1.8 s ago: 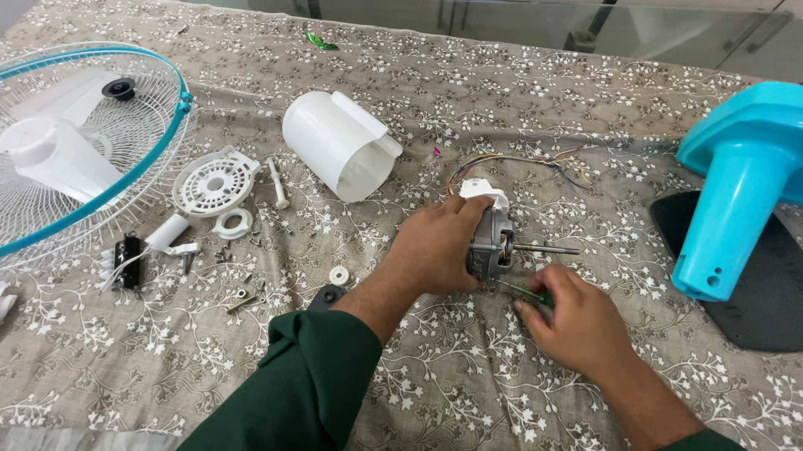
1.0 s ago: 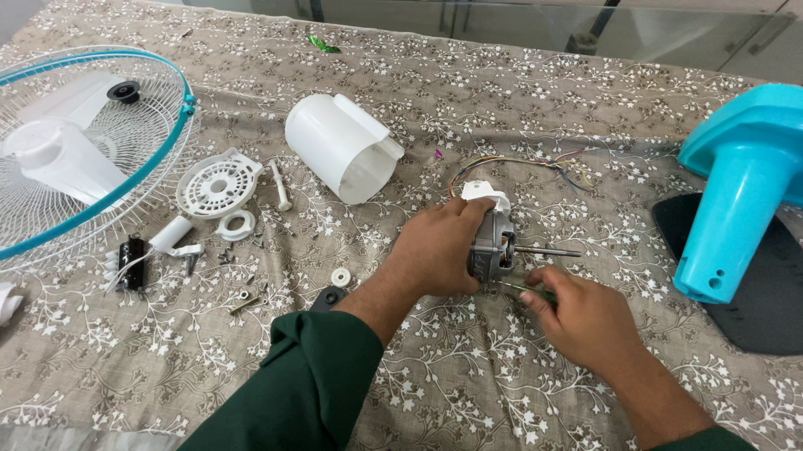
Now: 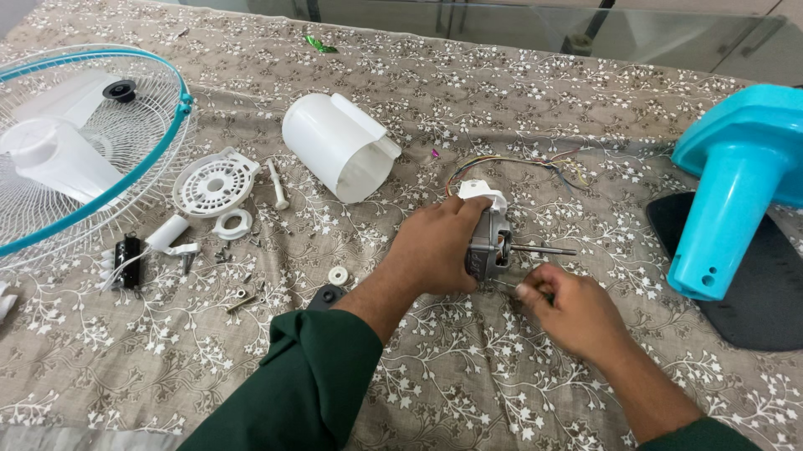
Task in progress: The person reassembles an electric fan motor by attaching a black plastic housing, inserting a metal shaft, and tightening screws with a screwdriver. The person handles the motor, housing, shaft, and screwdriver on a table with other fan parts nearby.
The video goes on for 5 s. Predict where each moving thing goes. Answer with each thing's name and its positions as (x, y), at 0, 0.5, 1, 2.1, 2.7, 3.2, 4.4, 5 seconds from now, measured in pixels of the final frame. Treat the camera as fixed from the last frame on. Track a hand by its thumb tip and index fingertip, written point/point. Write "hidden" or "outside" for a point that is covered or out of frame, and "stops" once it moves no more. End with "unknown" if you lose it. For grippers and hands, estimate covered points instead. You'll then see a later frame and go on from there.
green-handled screwdriver: (537, 289) (521, 286) (532, 290) (522, 287) (530, 294) (519, 290) (521, 286) (545, 294)
left hand: (467, 289)/(483, 200) (468, 290)/(484, 200) (468, 288)/(482, 200) (467, 289)/(483, 200) (469, 288)/(482, 200) (468, 287)/(481, 199) (469, 291)/(491, 199) (325, 258)/(330, 247)

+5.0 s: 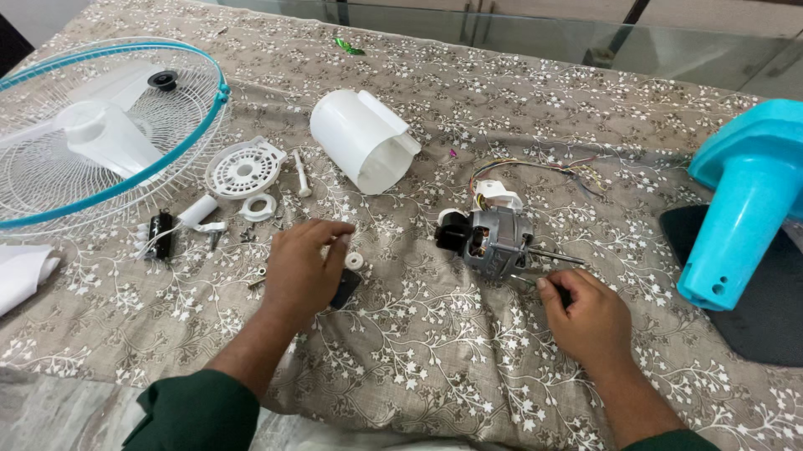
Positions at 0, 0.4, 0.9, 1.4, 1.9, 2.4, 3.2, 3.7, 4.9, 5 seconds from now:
green-handled screwdriver: (552, 289) (548, 291) (533, 310) (478, 332) (484, 330) (494, 320) stops
left hand: (346, 240)/(350, 231) (281, 251)/(276, 237) (230, 272)/(218, 263) (251, 279)/(247, 269) (279, 282)/(274, 279) (319, 261)/(316, 261) (468, 275)/(464, 263) (472, 273)/(468, 270) stops
right hand: (541, 283)/(550, 286) (538, 284)/(549, 288) (503, 319)/(539, 307) (459, 327)/(474, 322) (460, 328)/(483, 322) (475, 311)/(493, 296) (501, 286)/(534, 244) stops

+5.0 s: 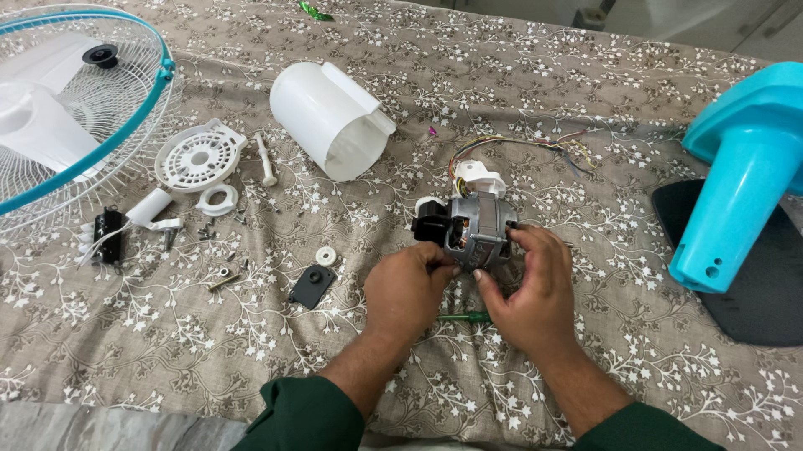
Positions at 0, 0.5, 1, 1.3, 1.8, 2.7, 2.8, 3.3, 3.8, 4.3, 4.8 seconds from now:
left hand: (455, 271)/(448, 267) (457, 273)/(447, 267) (451, 272)/(446, 264) (457, 270)/(448, 262) (459, 269)/(451, 261) (451, 268)/(446, 253) (451, 264)/(445, 253) (452, 265)/(444, 251) (452, 267)/(444, 252) (453, 261)/(447, 259) (457, 267)/(452, 262)

